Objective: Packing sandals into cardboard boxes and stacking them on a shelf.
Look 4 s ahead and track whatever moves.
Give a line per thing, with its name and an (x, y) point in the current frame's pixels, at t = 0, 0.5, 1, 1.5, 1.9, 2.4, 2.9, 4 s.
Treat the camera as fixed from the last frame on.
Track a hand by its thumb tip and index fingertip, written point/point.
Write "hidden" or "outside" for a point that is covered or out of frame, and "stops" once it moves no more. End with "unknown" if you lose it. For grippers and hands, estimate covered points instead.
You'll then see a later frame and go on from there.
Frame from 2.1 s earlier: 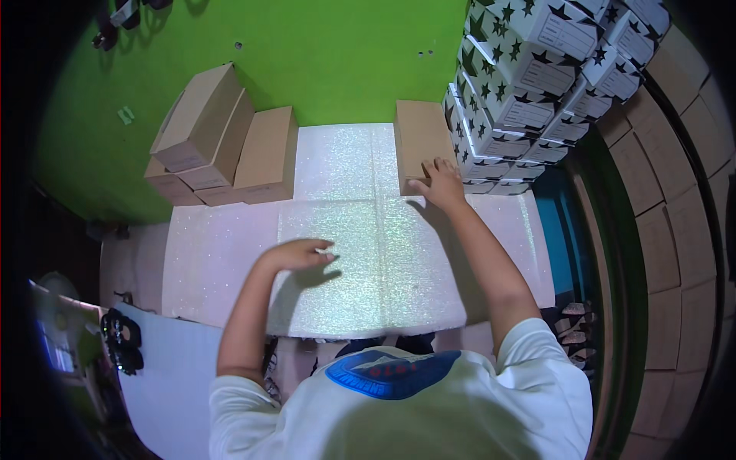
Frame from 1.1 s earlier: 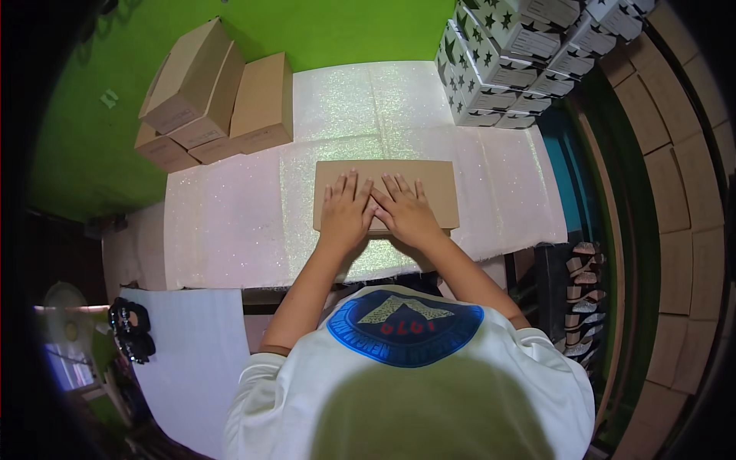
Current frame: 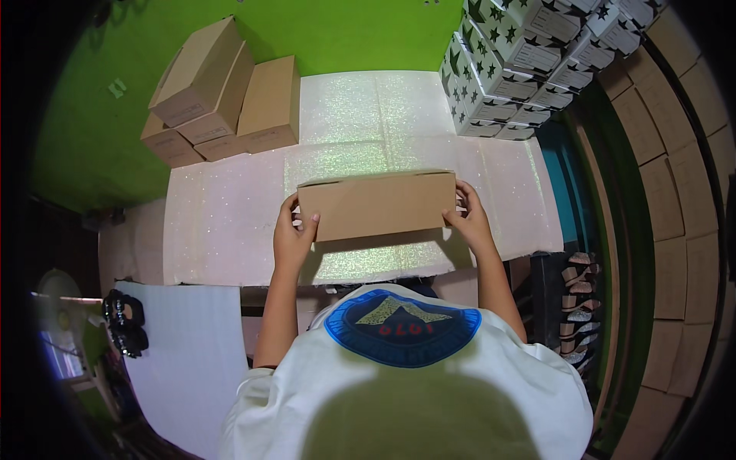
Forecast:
brown cardboard shoe box: (377, 206) (372, 196) (371, 200) (369, 189) (369, 190) (367, 187) (367, 189) (367, 203)
left hand: (316, 215)/(298, 195) (324, 241)/(300, 217) (300, 193)/(287, 176) (328, 186)/(321, 158) (318, 185)/(320, 159) (305, 190)/(294, 172) (306, 207)/(298, 174) (309, 214)/(286, 195)
right hand: (442, 209)/(456, 179) (436, 224)/(444, 204) (468, 177)/(455, 164) (409, 178)/(413, 152) (418, 175)/(414, 153) (430, 175)/(439, 160) (426, 193)/(432, 163) (436, 210)/(442, 198)

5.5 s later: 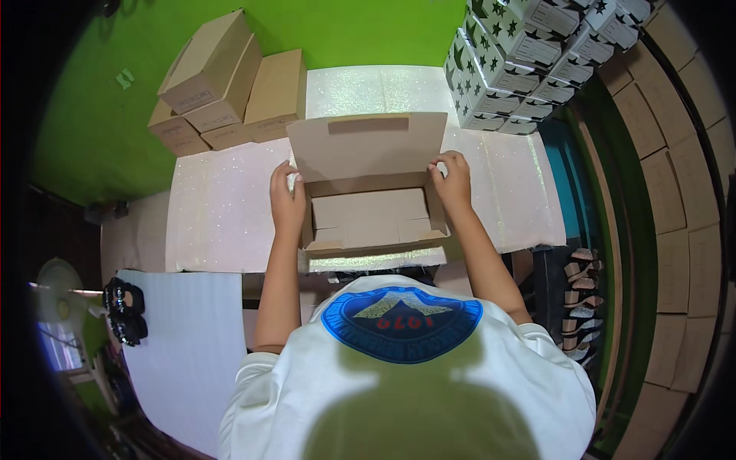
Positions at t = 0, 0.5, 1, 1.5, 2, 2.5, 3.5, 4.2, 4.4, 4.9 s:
left hand: (303, 176)/(294, 165) (329, 255)/(327, 236) (326, 260)/(327, 248) (331, 254)/(325, 249) (346, 245)/(338, 240) (348, 246)/(342, 234) (341, 247)/(331, 222) (340, 240)/(325, 209) (340, 239)/(326, 205) (354, 264)/(337, 234)
right hand: (430, 167)/(435, 160) (429, 244)/(426, 229) (427, 250)/(425, 239) (423, 245)/(426, 240) (410, 243)/(409, 235) (406, 241)/(407, 233) (414, 247)/(411, 235) (410, 212)/(415, 190) (408, 212)/(411, 191) (402, 253)/(411, 218)

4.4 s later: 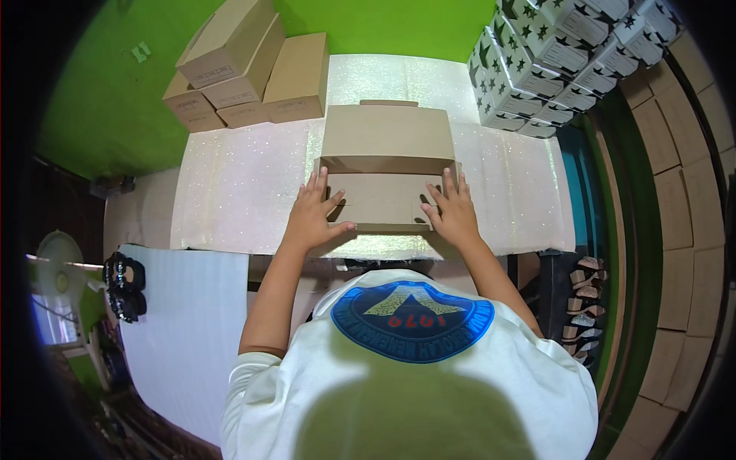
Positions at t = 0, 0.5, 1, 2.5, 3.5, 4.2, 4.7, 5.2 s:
pair of black jeweled sandals: (125, 304) (125, 304) (125, 304) (125, 304) (125, 304) (125, 304) (128, 296) (132, 337)
left hand: (354, 227)/(341, 192) (366, 253)/(352, 222) unknown
right hand: (425, 206)/(429, 185) (416, 246)/(427, 211) (402, 339)/(415, 305) unknown

